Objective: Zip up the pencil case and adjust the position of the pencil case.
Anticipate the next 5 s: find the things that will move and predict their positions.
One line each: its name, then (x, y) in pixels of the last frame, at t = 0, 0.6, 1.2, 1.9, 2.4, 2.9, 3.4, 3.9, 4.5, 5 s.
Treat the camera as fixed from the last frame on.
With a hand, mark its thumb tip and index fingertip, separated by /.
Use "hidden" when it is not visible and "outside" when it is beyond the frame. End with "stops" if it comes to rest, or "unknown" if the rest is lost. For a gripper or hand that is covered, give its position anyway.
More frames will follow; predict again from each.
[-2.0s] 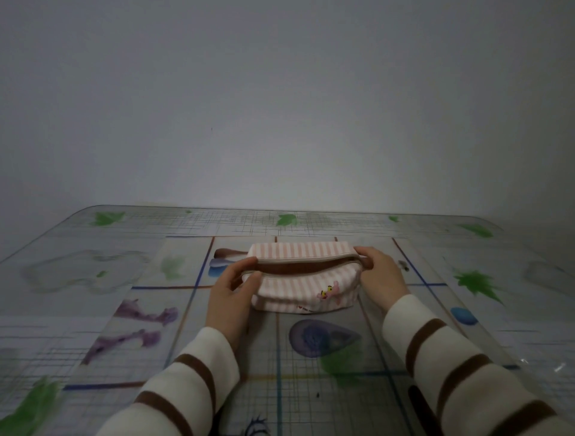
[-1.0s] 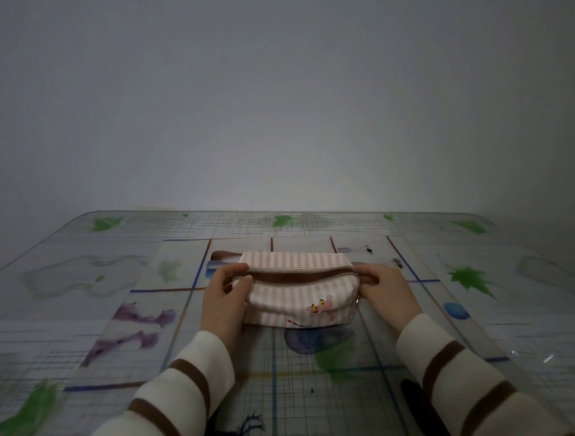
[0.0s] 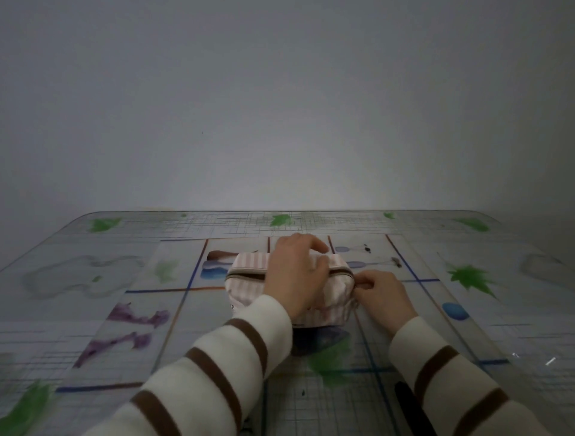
left hand: (324, 254)/(327, 248) (363, 276)/(363, 264) (361, 270)/(360, 268) (361, 274)/(362, 273) (358, 273)/(358, 274) (352, 268)/(349, 270) (352, 263)/(344, 265) (348, 261)/(344, 268) (341, 259)/(334, 264) (325, 257)/(318, 263)
right hand: (352, 290)/(342, 285) (360, 277)/(358, 272) (363, 288)/(359, 262) (337, 297)/(338, 264) (339, 296)/(343, 268) (342, 295)/(341, 267) stops

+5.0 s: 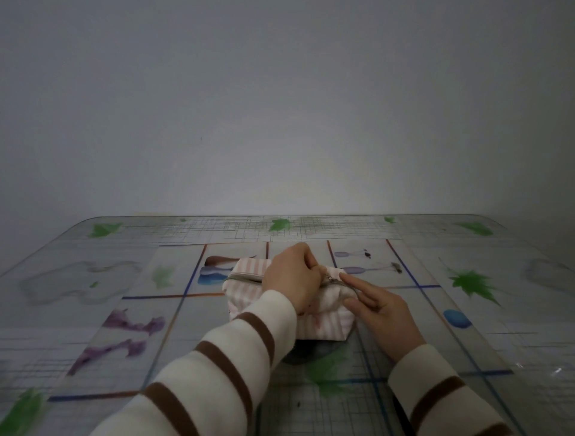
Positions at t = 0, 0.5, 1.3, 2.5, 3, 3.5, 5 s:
left hand: (322, 263)/(314, 269) (307, 263)/(303, 268) (315, 278)/(319, 275) (301, 264)/(302, 265) (286, 262)/(287, 262) (274, 263)/(275, 263) (226, 270)/(227, 271)
right hand: (344, 303)/(341, 276) (345, 303)/(340, 279) (323, 301)/(324, 276) (324, 299)/(325, 277) stops

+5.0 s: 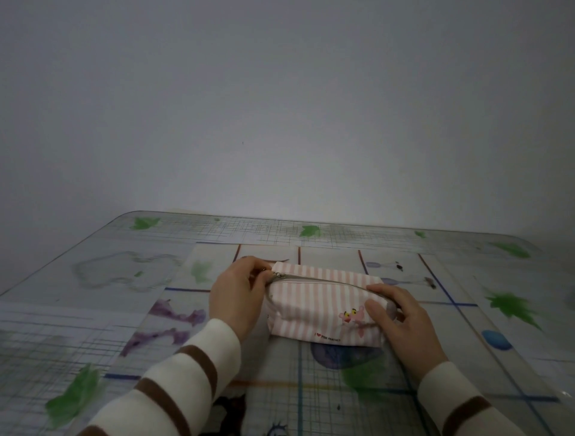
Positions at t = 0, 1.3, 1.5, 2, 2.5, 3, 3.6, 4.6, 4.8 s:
left hand: (269, 270)/(271, 271) (262, 273)/(267, 273) (263, 272)/(266, 272) (265, 273)/(266, 272) (250, 275)/(251, 276) (243, 286)/(245, 287) (251, 286)/(255, 287) (277, 280)/(275, 273) (274, 280)/(269, 282)
right hand: (367, 304)/(366, 289) (290, 289)/(292, 267) (284, 306)/(287, 264) (263, 306)/(272, 259) (272, 290)/(276, 256) (268, 292)/(277, 260) (270, 300)/(278, 261) (377, 284)/(386, 266) (386, 289)/(379, 289)

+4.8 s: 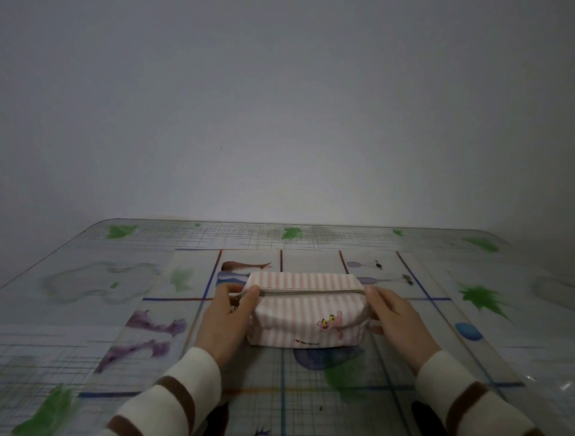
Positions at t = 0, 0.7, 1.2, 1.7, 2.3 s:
pink striped pencil case: (307, 309) (309, 282) (309, 267) stops
left hand: (255, 285)/(249, 287) (264, 258)/(256, 266) (274, 253)/(262, 252) (276, 254)/(264, 253) (277, 255)/(262, 247)
right hand: (364, 288)/(358, 289) (354, 253)/(344, 266) (342, 250)/(354, 242) stops

